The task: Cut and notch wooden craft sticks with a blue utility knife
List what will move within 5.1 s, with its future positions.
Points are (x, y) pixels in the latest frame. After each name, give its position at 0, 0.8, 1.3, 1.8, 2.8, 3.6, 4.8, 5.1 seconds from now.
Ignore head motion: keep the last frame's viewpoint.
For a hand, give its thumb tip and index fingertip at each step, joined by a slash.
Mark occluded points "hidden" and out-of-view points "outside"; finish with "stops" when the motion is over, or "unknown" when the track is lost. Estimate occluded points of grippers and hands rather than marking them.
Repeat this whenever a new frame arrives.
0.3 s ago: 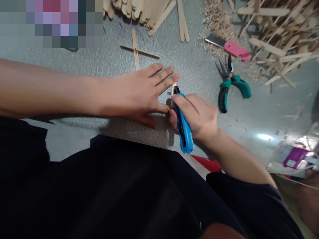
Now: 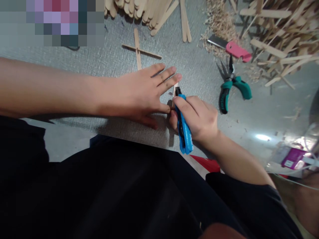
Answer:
blue utility knife: (183, 122) (183, 123) (184, 125) (186, 126) (210, 121) (197, 132) (195, 131) (194, 132)
wooden craft stick: (174, 94) (175, 95) (175, 95) (175, 94) (175, 96) (168, 105) stops
left hand: (156, 124)/(172, 108) (157, 123)/(175, 109) (157, 122)/(173, 108) (156, 123)/(172, 107) (152, 124)/(177, 112) (161, 115)/(173, 92) (163, 116)/(176, 94) (166, 117)/(178, 96)
right hand: (175, 109)/(171, 102) (176, 111)/(171, 105) (175, 112)/(172, 106) (176, 114)/(172, 108) (189, 115)/(193, 100) (180, 126)/(180, 121) (176, 120)/(171, 116) (176, 120)/(171, 115)

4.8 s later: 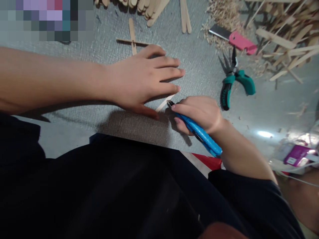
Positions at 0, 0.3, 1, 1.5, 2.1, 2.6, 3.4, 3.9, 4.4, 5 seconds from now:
left hand: (162, 113)/(175, 90) (164, 114)/(178, 92) (161, 112)/(177, 92) (163, 114)/(177, 90) (163, 115)/(177, 92) (162, 115)/(177, 92) (174, 72)/(161, 85) (151, 133)/(173, 110) (151, 138)/(173, 107) (158, 138)/(175, 108)

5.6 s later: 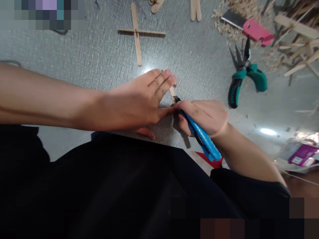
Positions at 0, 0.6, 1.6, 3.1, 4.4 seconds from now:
blue utility knife: (198, 129) (198, 131) (201, 128) (234, 111) (213, 92)
wooden craft stick: (173, 95) (173, 95) hidden (166, 101) (165, 58)
left hand: (181, 132)/(175, 103) (174, 136)/(173, 105) unknown
right hand: (180, 113)/(174, 109) (181, 114)/(174, 111) (183, 110)/(176, 108) (203, 95)/(205, 91) (194, 105)/(200, 72)

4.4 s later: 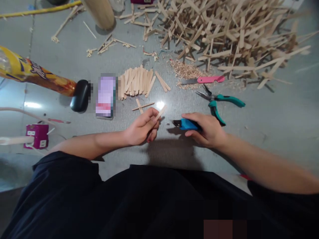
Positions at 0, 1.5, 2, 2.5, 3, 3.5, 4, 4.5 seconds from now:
blue utility knife: (191, 125) (185, 124) (185, 127) (186, 130) (186, 126) (188, 125) (187, 125) (187, 128)
wooden craft stick: (157, 117) (163, 119) (165, 125) (165, 127) (166, 120) (165, 120) (165, 120) (166, 123)
left hand: (159, 116)/(156, 122) (168, 120)/(163, 123) (169, 125)/(161, 136) (171, 128)/(162, 138) (171, 122)/(165, 133) (168, 120)/(164, 132) (169, 120)/(162, 133) (170, 124)/(157, 135)
right hand: (183, 136)/(179, 117) (178, 130)/(174, 115) (180, 134)/(172, 120) (181, 136)/(173, 122) (181, 133)/(172, 120) (182, 130)/(176, 118) (182, 130)/(175, 118) (183, 133)/(174, 123)

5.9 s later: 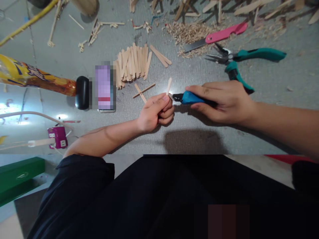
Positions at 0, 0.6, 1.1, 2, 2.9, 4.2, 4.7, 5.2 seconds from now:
blue utility knife: (197, 99) (197, 103) (200, 92) (198, 97) (198, 103) (198, 98) (198, 103) (197, 97)
wooden craft stick: (167, 94) (170, 98) (167, 93) (167, 93) (170, 100) (168, 94) (171, 100) (169, 94)
left hand: (171, 87)/(160, 109) (178, 99)/(163, 115) (170, 85)/(161, 110) (172, 91)/(161, 110) (176, 104)/(166, 118) (174, 90)/(163, 112) (180, 102)/(167, 118) (173, 94)/(166, 113)
right hand: (191, 107)/(181, 94) (192, 110)/(180, 99) (192, 104)/(185, 84) (193, 105)/(181, 93) (193, 110)/(180, 100) (192, 107)/(184, 92) (195, 108)/(180, 99) (191, 106)/(184, 89)

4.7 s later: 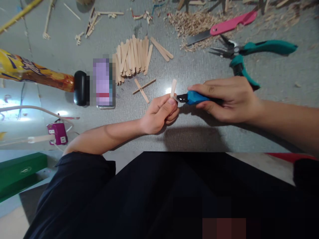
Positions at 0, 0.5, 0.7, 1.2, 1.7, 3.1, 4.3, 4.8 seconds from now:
blue utility knife: (201, 99) (200, 93) (200, 91) (204, 82) (206, 91) (203, 94) (201, 99) (201, 99)
wooden craft stick: (172, 96) (171, 90) (171, 89) (170, 89) (173, 93) (171, 95) (170, 100) (174, 99)
left hand: (182, 98)/(167, 114) (175, 90)/(167, 109) (174, 91)/(168, 112) (175, 91)/(172, 108) (177, 99)/(170, 104) (176, 101)/(166, 101) (180, 108)/(168, 105) (181, 105)/(169, 104)
right hand: (196, 105)/(182, 95) (193, 102)/(186, 85) (192, 101)/(187, 81) (194, 94)/(196, 70) (201, 99)/(188, 88) (200, 102)/(187, 92) (198, 101)/(209, 117) (198, 98)/(207, 115)

